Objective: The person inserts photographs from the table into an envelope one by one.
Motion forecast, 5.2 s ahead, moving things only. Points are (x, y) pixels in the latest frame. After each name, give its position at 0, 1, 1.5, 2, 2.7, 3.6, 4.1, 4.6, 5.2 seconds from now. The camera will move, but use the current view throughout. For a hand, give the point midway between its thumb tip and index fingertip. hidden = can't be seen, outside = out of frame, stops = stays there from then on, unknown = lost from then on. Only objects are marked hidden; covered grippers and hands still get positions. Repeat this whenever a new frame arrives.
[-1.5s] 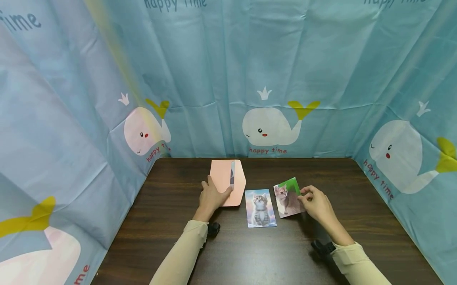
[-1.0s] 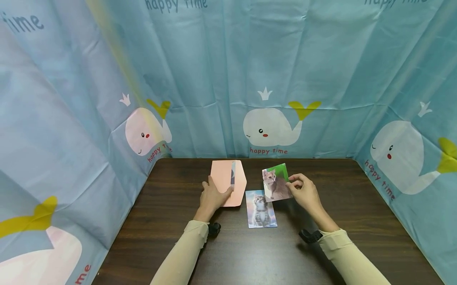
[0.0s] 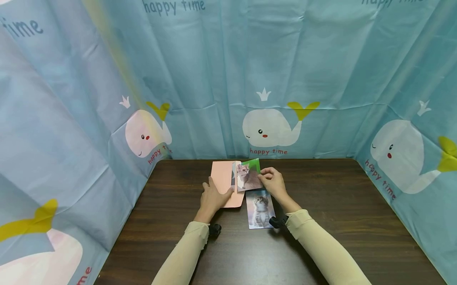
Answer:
cat photo with green background: (249, 175) (238, 175) (237, 175) (234, 175) stops
right hand: (255, 175) (242, 176) (236, 176) (231, 176) (228, 177) (239, 180) (253, 187) (263, 199) (268, 210)

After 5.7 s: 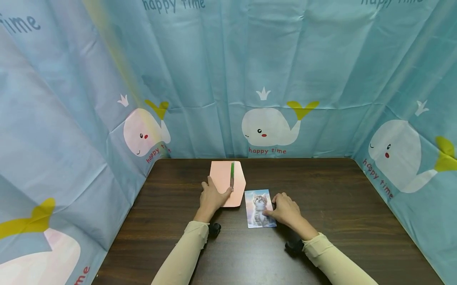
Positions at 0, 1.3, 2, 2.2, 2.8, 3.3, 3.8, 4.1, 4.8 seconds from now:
kitten photo with pastel blue background: (260, 209) (262, 208) (264, 186) (260, 181) (247, 176) (242, 176) (239, 176) stops
right hand: (264, 211) (268, 205) (270, 184) (266, 180) (254, 177) (248, 176) (241, 176) (240, 176) (234, 177)

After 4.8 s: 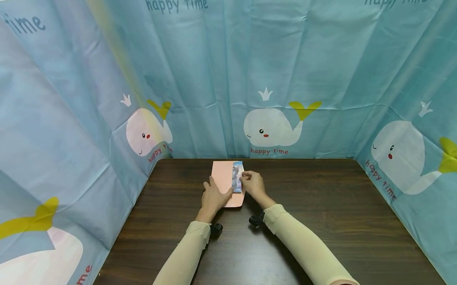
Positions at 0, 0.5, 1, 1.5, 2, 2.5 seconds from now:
right hand: (236, 177) (233, 177) (231, 177) (230, 177) (241, 178) (257, 181)

